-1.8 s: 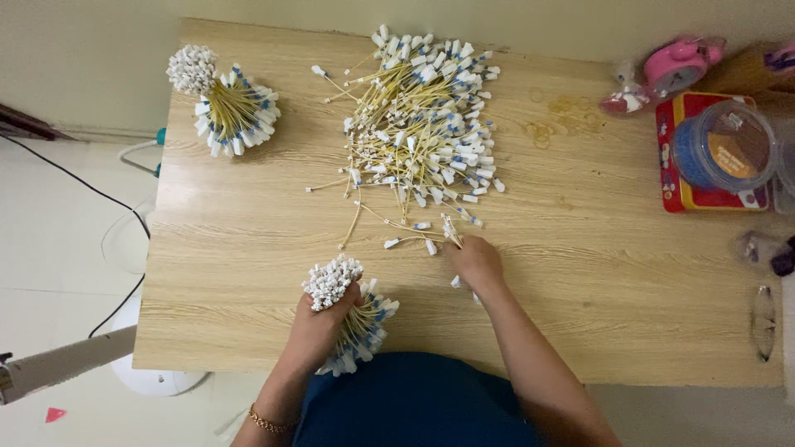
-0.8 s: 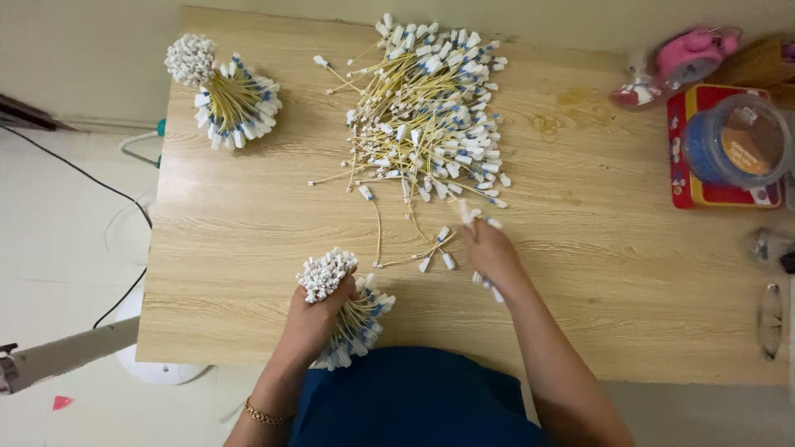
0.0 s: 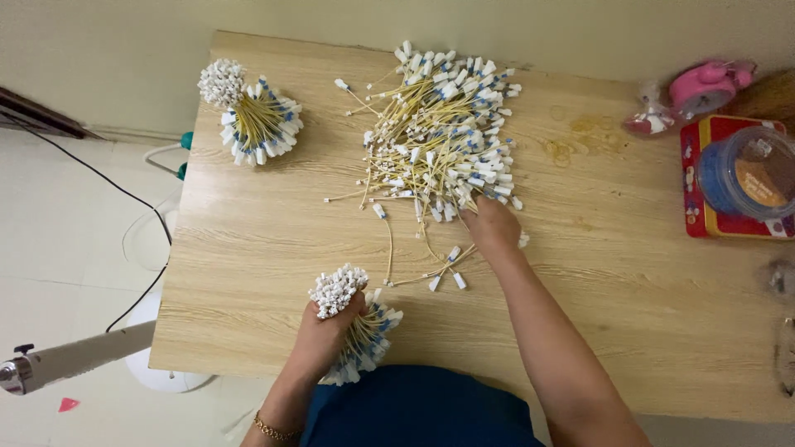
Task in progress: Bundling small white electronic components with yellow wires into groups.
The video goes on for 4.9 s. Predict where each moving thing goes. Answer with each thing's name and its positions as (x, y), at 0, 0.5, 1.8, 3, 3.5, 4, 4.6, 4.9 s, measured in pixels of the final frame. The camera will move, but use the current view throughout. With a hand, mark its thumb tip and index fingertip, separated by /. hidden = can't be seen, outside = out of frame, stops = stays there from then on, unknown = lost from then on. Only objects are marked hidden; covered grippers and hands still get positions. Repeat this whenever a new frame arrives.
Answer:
large bundle of yellow wires with white connectors: (354, 323) (354, 321) (380, 316) (405, 324) (354, 320) (305, 316) (312, 318) (313, 319)
small bunch of yellow wires with white connectors: (477, 209) (472, 209) (522, 248) hidden hidden hidden hidden hidden
left hand: (359, 298)/(365, 298) (361, 296)/(368, 293) (387, 300)/(393, 289) (430, 305)/(434, 300) (368, 284)/(365, 284) (287, 277)/(296, 276) (302, 280)/(310, 279) (306, 282)/(313, 279)
right hand: (462, 212)/(478, 217) (474, 219)/(469, 203) (523, 235)/(516, 226) (399, 261)/(374, 222) (451, 213)/(434, 209) (430, 278)/(432, 265) (422, 286)/(425, 277) (447, 269)/(448, 270)

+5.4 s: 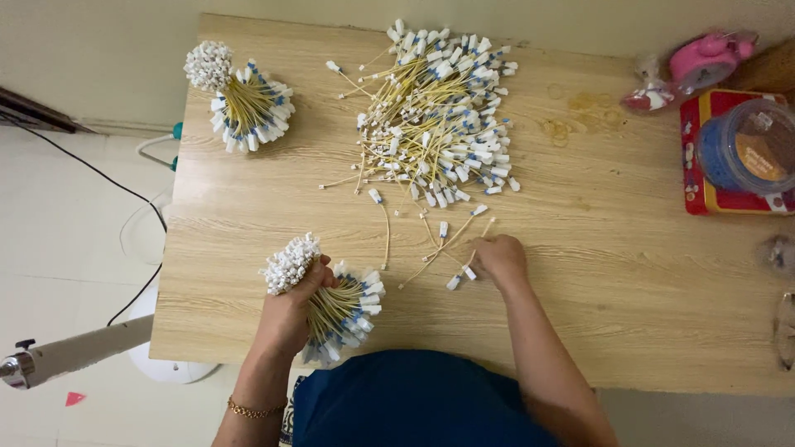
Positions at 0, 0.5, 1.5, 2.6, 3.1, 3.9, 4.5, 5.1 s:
large bundle of yellow wires with white connectors: (323, 298) (324, 300) (318, 298) (329, 293) (332, 296) (357, 285) (358, 268) (366, 275)
small bunch of yellow wires with white connectors: (470, 258) (458, 253) (436, 236) (449, 154) (464, 137) (481, 241) (447, 232) (440, 237)
left hand: (317, 263)/(324, 260) (319, 266)/(327, 262) (313, 264)/(322, 260) (320, 263)/(331, 260) (326, 267)/(335, 266) (376, 270)/(375, 257) (386, 262)/(386, 247) (388, 244)/(385, 247)
right hand: (474, 250)/(477, 258) (458, 247)/(456, 231) (432, 246)/(443, 244) (452, 154)/(428, 147) (454, 131)/(448, 128) (475, 227)/(461, 235) (459, 250)/(451, 239) (434, 212)/(420, 217)

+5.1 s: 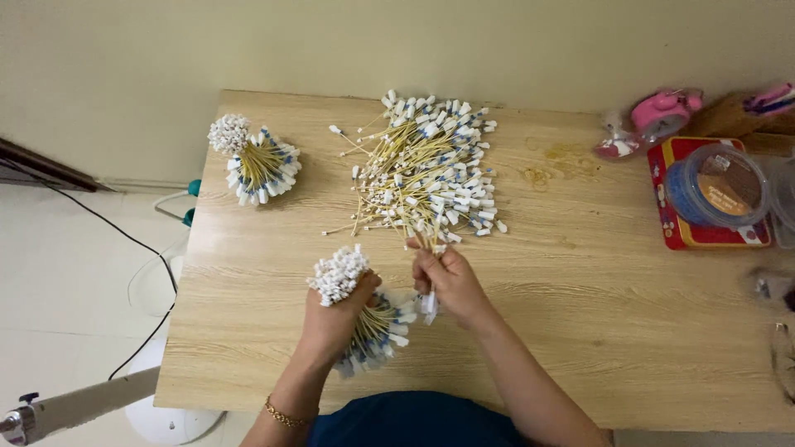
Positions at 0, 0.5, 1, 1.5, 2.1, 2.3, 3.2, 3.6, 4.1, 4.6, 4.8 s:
large bundle of yellow wires with white connectors: (360, 310) (393, 324) (353, 335) (379, 326) (380, 312) (391, 305) (392, 330) (318, 337) (322, 320) (350, 321) (329, 312)
small bunch of yellow wires with white connectors: (429, 273) (445, 247) (469, 261) (464, 255) (442, 271) (434, 276) hidden hidden hidden hidden hidden
small bunch of yellow wires with white connectors: hidden hidden hidden hidden hidden hidden hidden (438, 235) (420, 227) (452, 231) (472, 233)
left hand: (380, 281)/(378, 283) (405, 304)/(407, 305) (363, 308)/(365, 309) (393, 310)/(393, 304) (394, 297)/(396, 303) (408, 294)/(413, 297) (406, 313)/(409, 292) (306, 300)/(316, 298) (301, 282)/(312, 281) (331, 286)/(343, 285) (281, 275)/(296, 269)
right hand: (421, 250)/(410, 256) (440, 240)/(444, 229) (459, 271)/(454, 260) (459, 249)/(460, 238) (438, 260)/(424, 262) (423, 271)/(408, 261) (367, 280)/(353, 270) (442, 238)/(436, 232) (411, 234)/(419, 228) (458, 248)/(458, 241) (471, 241)/(461, 238)

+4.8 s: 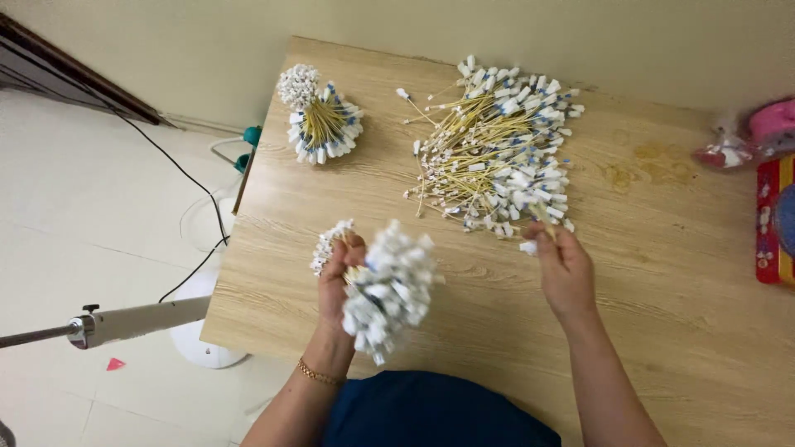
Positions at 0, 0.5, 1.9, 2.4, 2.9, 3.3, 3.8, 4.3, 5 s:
large bundle of yellow wires with white connectors: (375, 286) (322, 288) (379, 315) (378, 317) (379, 319) (393, 319) (385, 317) (393, 322) (407, 319)
small bunch of yellow wires with white connectors: (544, 228) (534, 249) (497, 276) (479, 272) (508, 274) (506, 250) (507, 252) (500, 251) (509, 258)
left hand: (332, 241)/(348, 238) (299, 232)/(318, 230) (378, 279)/(385, 279) (376, 278)/(381, 278) (380, 281)/(386, 282) (404, 289)/(404, 309) (390, 284)/(393, 287) (398, 288)/(402, 293) (415, 288)/(422, 287)
right hand: (542, 238)/(529, 232) (539, 259)/(535, 240) (522, 291)/(514, 282) (465, 282)/(484, 269) (514, 275)/(504, 262) (487, 247)/(502, 252) (487, 248)/(493, 250) (498, 252)/(498, 247) (508, 250)/(499, 241)

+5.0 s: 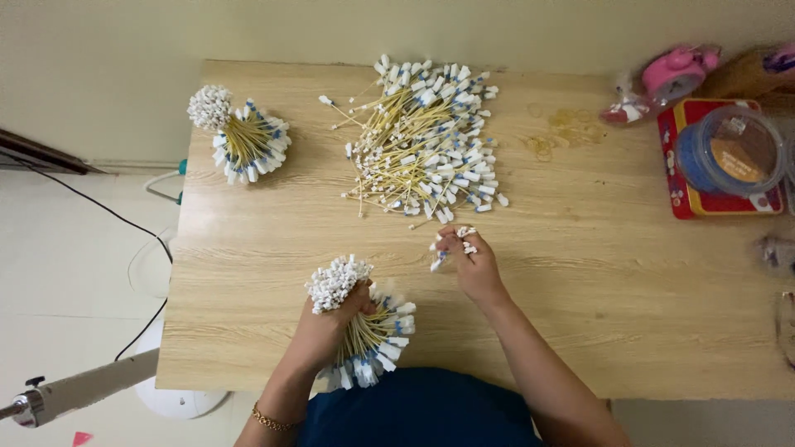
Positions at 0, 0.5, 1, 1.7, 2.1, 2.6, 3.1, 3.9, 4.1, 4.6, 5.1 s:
large bundle of yellow wires with white connectors: (359, 323) (384, 287) (384, 285) (393, 298) (403, 339) (390, 309) (365, 300) (389, 311) (408, 296) (394, 293) (379, 285)
small bunch of yellow wires with white connectors: (453, 246) (439, 249) (425, 256) hidden hidden hidden hidden hidden hidden hidden hidden
thin yellow rubber band: hidden hidden hidden hidden hidden hidden hidden hidden (503, 233) (422, 270) (416, 266)
left hand: (362, 291)/(370, 288) (407, 298)/(407, 275) (405, 276)/(416, 275) (408, 287)/(408, 267) (410, 317)/(411, 290) (401, 294)/(403, 283) (365, 278)/(372, 284) (401, 297)/(402, 300) (421, 285)/(428, 254) (413, 277)/(410, 272) (416, 276)/(415, 264)
right hand: (450, 238)/(442, 231) (418, 259)/(407, 262) (415, 254)/(414, 255) (457, 235)/(445, 181) (380, 290)/(355, 274) (588, 204)/(587, 202) (642, 283)/(642, 280) (578, 211)/(575, 214) (505, 233)/(496, 232) (435, 265)/(427, 273) (434, 269)/(412, 224)

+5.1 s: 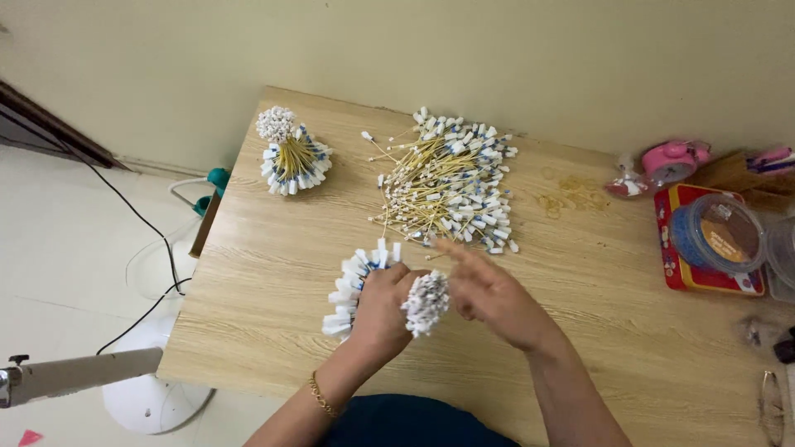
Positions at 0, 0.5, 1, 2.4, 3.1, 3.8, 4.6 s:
large bundle of yellow wires with white connectors: (390, 298) (391, 309) (407, 299) (363, 267) (276, 228) (269, 238) (269, 238)
thin yellow rubber band: (437, 278) (390, 303) hidden hidden hidden hidden hidden
left hand: (429, 292)/(430, 280) (412, 279)/(409, 276) (425, 298)/(428, 281) (379, 289)/(382, 254) (278, 254)/(255, 222) (386, 266)/(372, 249) (365, 238)/(365, 226)
right hand: (455, 282)/(437, 241) (434, 371)/(433, 371) (511, 265)/(440, 250) (375, 287)/(358, 230) (469, 306)/(469, 281) (453, 232)/(440, 209) (463, 234)/(462, 219)

